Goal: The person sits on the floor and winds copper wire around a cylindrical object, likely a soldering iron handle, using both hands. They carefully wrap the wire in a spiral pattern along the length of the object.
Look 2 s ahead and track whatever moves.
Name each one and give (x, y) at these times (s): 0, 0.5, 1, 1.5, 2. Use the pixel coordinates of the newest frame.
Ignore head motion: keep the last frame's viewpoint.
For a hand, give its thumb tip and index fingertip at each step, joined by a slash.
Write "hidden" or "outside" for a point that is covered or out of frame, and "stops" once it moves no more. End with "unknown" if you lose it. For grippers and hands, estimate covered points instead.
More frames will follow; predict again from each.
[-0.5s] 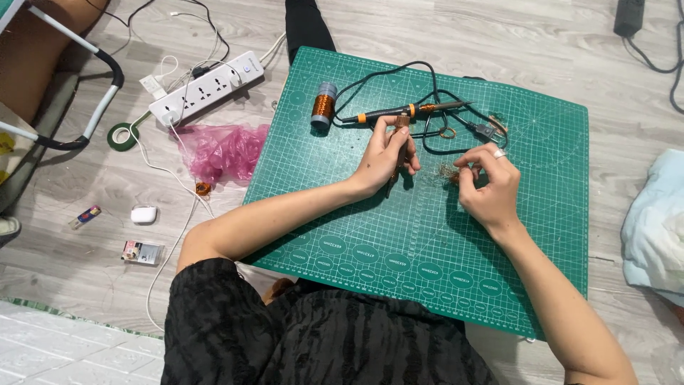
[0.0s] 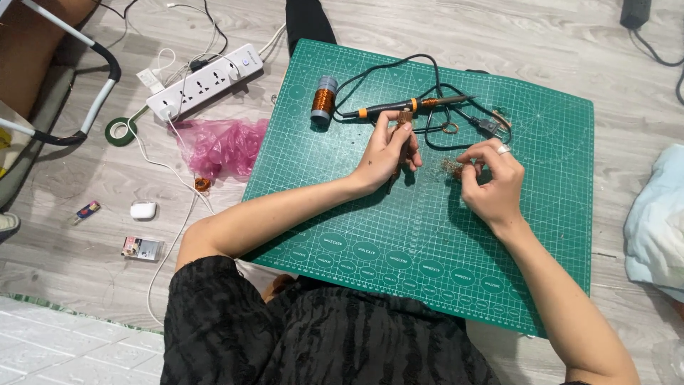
dark cylindrical tool with copper ends: (403, 143) (401, 140) (412, 170) stops
small copper wire coil with loose strands: (461, 169) (468, 167) (482, 159) (482, 165) (499, 161)
left hand: (405, 124)/(409, 116) (411, 129)/(415, 118) (431, 185)/(439, 179) (426, 190)/(447, 180) (386, 201)/(442, 187)
right hand: (473, 160)/(459, 163) (466, 160)/(462, 159) (477, 152)/(470, 151) (475, 160)/(462, 155) (461, 287)/(447, 277)

